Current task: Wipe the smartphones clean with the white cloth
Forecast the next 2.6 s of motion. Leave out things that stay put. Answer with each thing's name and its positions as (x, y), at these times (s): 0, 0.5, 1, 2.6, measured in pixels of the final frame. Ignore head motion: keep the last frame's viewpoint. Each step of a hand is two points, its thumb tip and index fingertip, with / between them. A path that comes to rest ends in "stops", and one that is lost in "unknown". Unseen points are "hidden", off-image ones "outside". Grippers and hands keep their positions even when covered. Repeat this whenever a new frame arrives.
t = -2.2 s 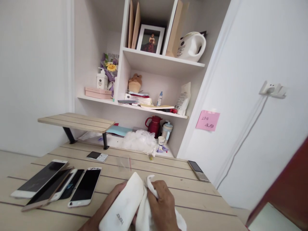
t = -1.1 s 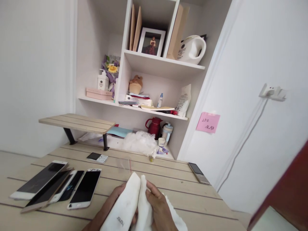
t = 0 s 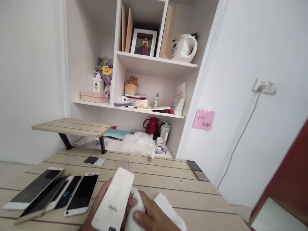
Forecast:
left hand: (118, 181)/(126, 192) (119, 179)/(131, 192) (121, 182)/(132, 196) (124, 181)/(129, 207)
right hand: (135, 217)/(129, 192) (134, 209)/(141, 179) (134, 204)/(133, 197) (141, 201)/(133, 195)

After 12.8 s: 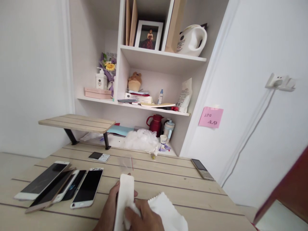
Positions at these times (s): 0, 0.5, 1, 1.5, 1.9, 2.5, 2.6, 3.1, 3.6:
white Honor smartphone: (124, 203) (126, 203) (127, 208) (128, 208) (131, 209) (135, 212) (137, 211) (138, 216) (136, 214)
white cleaning cloth: hidden hidden (167, 212) (169, 212) (172, 212) (168, 211) (168, 211) (156, 214) (155, 217)
left hand: (125, 181)/(133, 193) (129, 183)/(134, 190) (130, 182)/(135, 188) (132, 187)/(133, 191) (129, 187)/(135, 186) (140, 196)/(145, 204) (141, 199)/(147, 204) (143, 206)/(150, 209) (140, 200)/(144, 219)

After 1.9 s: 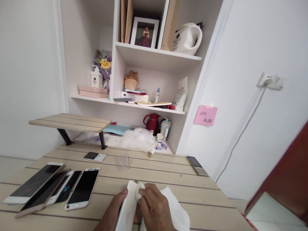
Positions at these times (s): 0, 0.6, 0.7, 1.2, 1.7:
white Honor smartphone: (127, 209) (131, 212) (133, 210) (134, 215) (132, 213)
white cleaning cloth: (168, 209) (164, 209) (164, 209) (152, 212) (151, 215)
left hand: (126, 186)/(131, 186) (136, 195)/(142, 202) (137, 198)/(144, 202) (139, 205)/(146, 208) (136, 199)/(140, 217)
right hand: (142, 200)/(135, 198) (146, 197)/(139, 189) (149, 194)/(141, 186) (149, 194)/(141, 189) (148, 191)/(142, 190)

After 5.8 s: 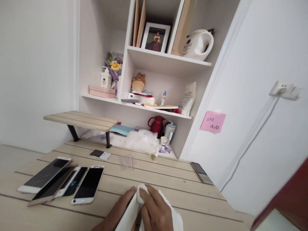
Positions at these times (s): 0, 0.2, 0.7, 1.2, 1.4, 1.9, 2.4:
white Honor smartphone: hidden (130, 211) (133, 210) (134, 208) (131, 205) (128, 201) (125, 200)
right hand: (146, 203)/(140, 192) (149, 200)/(142, 190) (151, 197)/(142, 192) (153, 195)/(146, 187) (149, 203)/(141, 198) (148, 206)/(138, 201) (145, 210)/(134, 206)

